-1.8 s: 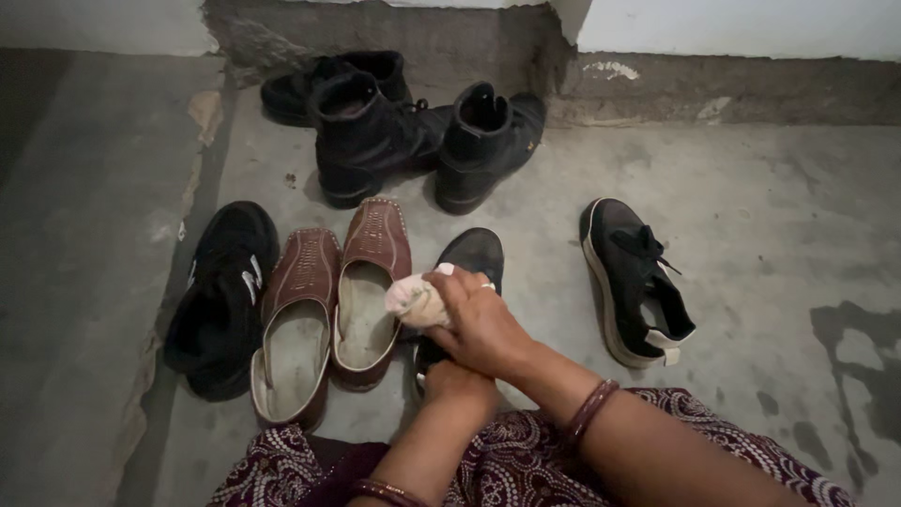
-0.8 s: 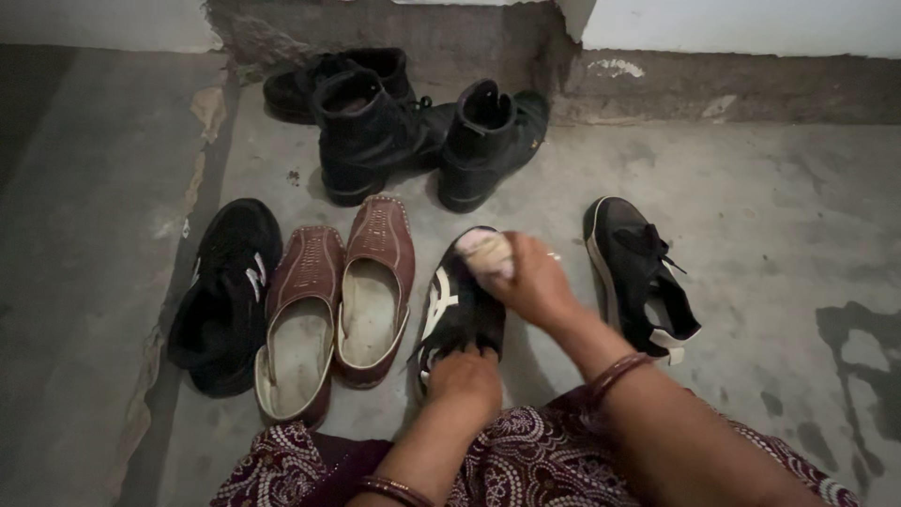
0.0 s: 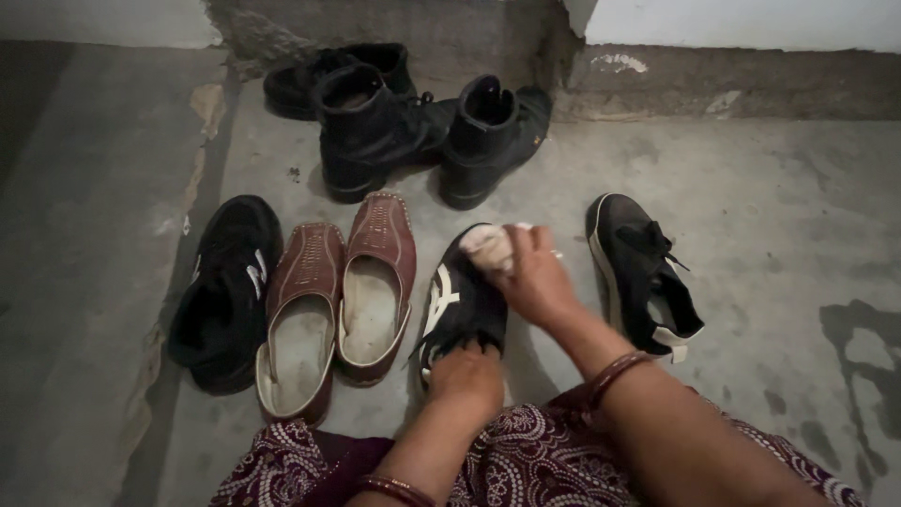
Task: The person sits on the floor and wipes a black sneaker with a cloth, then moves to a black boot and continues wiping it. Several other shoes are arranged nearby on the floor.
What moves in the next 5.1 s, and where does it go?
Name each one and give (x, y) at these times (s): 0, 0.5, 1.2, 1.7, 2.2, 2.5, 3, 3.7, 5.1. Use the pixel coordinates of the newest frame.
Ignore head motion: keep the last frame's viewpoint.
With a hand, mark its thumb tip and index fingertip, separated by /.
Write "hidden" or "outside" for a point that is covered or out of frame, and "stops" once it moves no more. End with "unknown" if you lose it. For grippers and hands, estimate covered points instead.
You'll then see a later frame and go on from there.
pale pink crumpled cloth: (489, 248) (427, 290) (429, 282) (463, 261) (490, 244) (429, 288) (481, 250) (489, 245) (481, 251)
left hand: (484, 376)/(485, 356) (484, 378)/(486, 374) (484, 382)/(480, 383) (486, 376)/(485, 365) (488, 380)/(486, 351) (486, 379)/(483, 380) (488, 383)/(487, 348) (491, 372)/(487, 355) (490, 379)/(487, 358)
right hand: (498, 271)/(508, 229) (447, 316)/(439, 262) (451, 307)/(449, 250) (480, 286)/(480, 232) (497, 270)/(509, 220) (450, 314)/(441, 255) (495, 276)/(502, 223) (498, 272)/(506, 221) (491, 276)/(493, 227)

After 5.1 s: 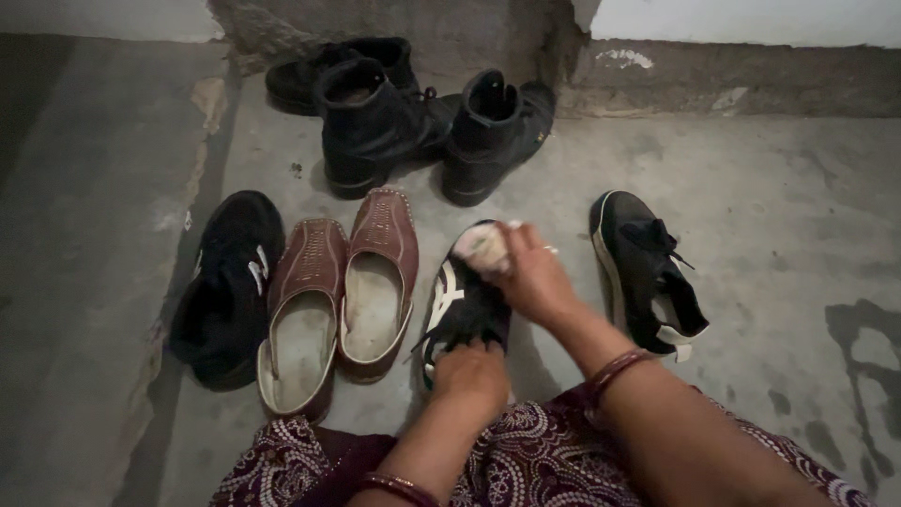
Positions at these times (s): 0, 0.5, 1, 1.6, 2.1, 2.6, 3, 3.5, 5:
pale pink crumpled cloth: (483, 248) (429, 289) (468, 257) (458, 270) (427, 318) (419, 323) (423, 323) (417, 325) (464, 260)
left hand: (491, 376)/(488, 355) (488, 376)/(486, 377) (489, 380)/(486, 354) (490, 368)/(491, 365) (494, 359)/(490, 321) (498, 358)/(493, 323) (497, 364)/(493, 324) (499, 353)/(485, 307) (490, 375)/(487, 357)
right hand: (493, 273)/(495, 223) (448, 316)/(435, 258) (480, 283)/(481, 229) (471, 297)/(459, 243) (445, 348)/(412, 285) (439, 352)/(409, 295) (442, 353)/(411, 295) (435, 355)/(406, 292) (475, 285)/(474, 232)

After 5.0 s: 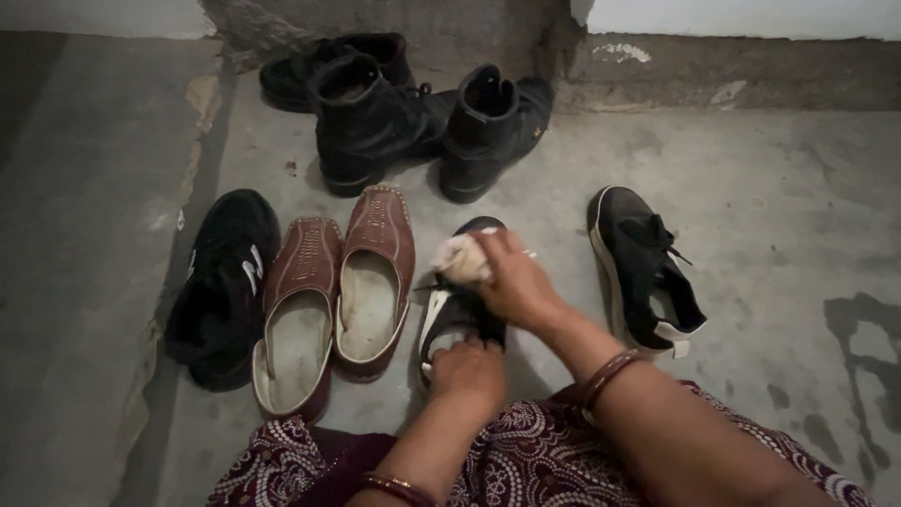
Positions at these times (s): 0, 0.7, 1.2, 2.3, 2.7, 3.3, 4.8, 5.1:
pale pink crumpled cloth: (462, 259) (452, 268) (485, 244) (440, 274) (471, 253) (489, 238) (475, 248) (441, 275)
right hand: (473, 284)/(472, 231) (472, 292)/(462, 240) (493, 268)/(496, 218) (454, 302)/(446, 247) (488, 279)/(482, 229) (504, 264)/(504, 213) (490, 273)/(489, 221) (453, 298)/(451, 243)

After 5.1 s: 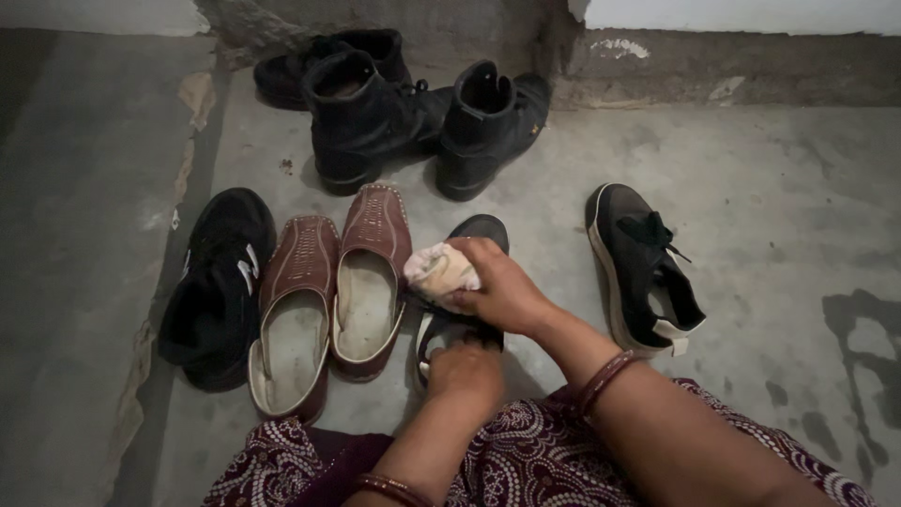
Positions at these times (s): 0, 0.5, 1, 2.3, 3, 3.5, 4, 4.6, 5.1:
pale pink crumpled cloth: (439, 273) (466, 253) (476, 244) (441, 269) (446, 265) (464, 255) (488, 234) (473, 246) (440, 269)
right hand: (452, 297)/(449, 241) (477, 278)/(477, 226) (488, 270)/(489, 219) (459, 296)/(449, 240) (457, 292)/(456, 237) (473, 281)/(471, 226) (496, 261)/(501, 210) (483, 271)/(486, 220) (456, 297)/(448, 241)

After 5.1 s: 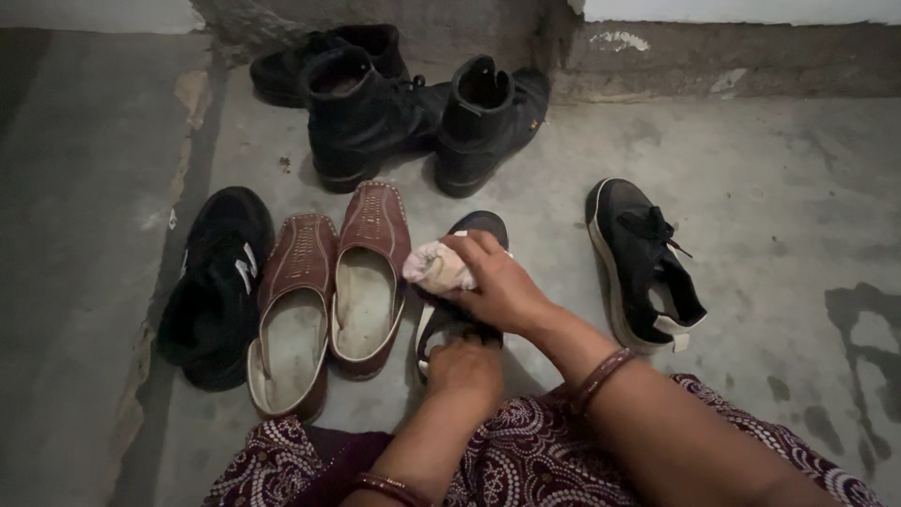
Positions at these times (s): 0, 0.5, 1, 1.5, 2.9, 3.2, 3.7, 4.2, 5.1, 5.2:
pale pink crumpled cloth: (438, 269) (478, 237) (485, 233) (454, 259) (477, 240) (445, 266) (486, 232) (460, 253) (488, 231) (475, 239)
right hand: (454, 296)/(445, 240) (488, 262)/(492, 212) (496, 256)/(498, 207) (465, 285)/(466, 229) (490, 266)/(490, 214) (462, 287)/(459, 233) (494, 258)/(501, 209) (461, 280)/(471, 228) (498, 257)/(502, 208) (488, 265)/(489, 214)

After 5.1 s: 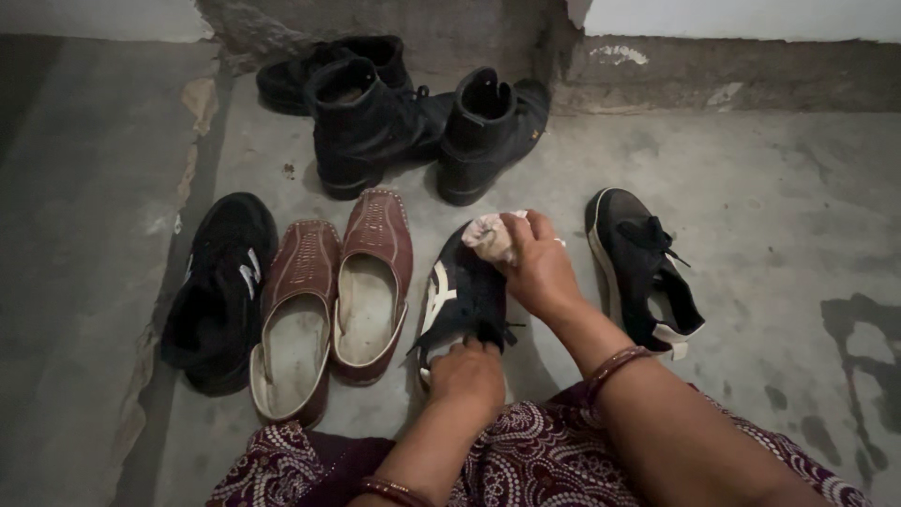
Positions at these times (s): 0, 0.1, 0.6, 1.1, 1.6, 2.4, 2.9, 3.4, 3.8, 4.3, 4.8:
pale pink crumpled cloth: (490, 238) (477, 245) (459, 262) (434, 280) (497, 238) (479, 243) (476, 244) (447, 269) (480, 240) (575, 240) (612, 282)
black sneaker with white side stripes: (465, 299) (464, 299) (463, 302) (463, 302) (464, 300) (464, 300) (464, 299) (457, 296) (449, 277) (449, 276) (449, 289)
left hand: (488, 376)/(485, 354) (489, 376)/(484, 354) (487, 370)/(484, 353) (485, 386)/(481, 377) (488, 381)/(484, 349) (489, 381)/(486, 352) (487, 378)/(484, 353) (477, 352)/(479, 356) (480, 328)/(479, 316) (473, 332)/(474, 326) (460, 348)/(463, 338)
right hand: (499, 263)/(504, 215) (490, 271)/(491, 221) (472, 291)/(471, 238) (444, 310)/(442, 253) (505, 261)/(512, 215) (493, 270)/(493, 220) (486, 272)/(494, 222) (459, 296)/(461, 239) (486, 268)/(497, 211) (567, 256)/(604, 225) (601, 284)/(627, 258)

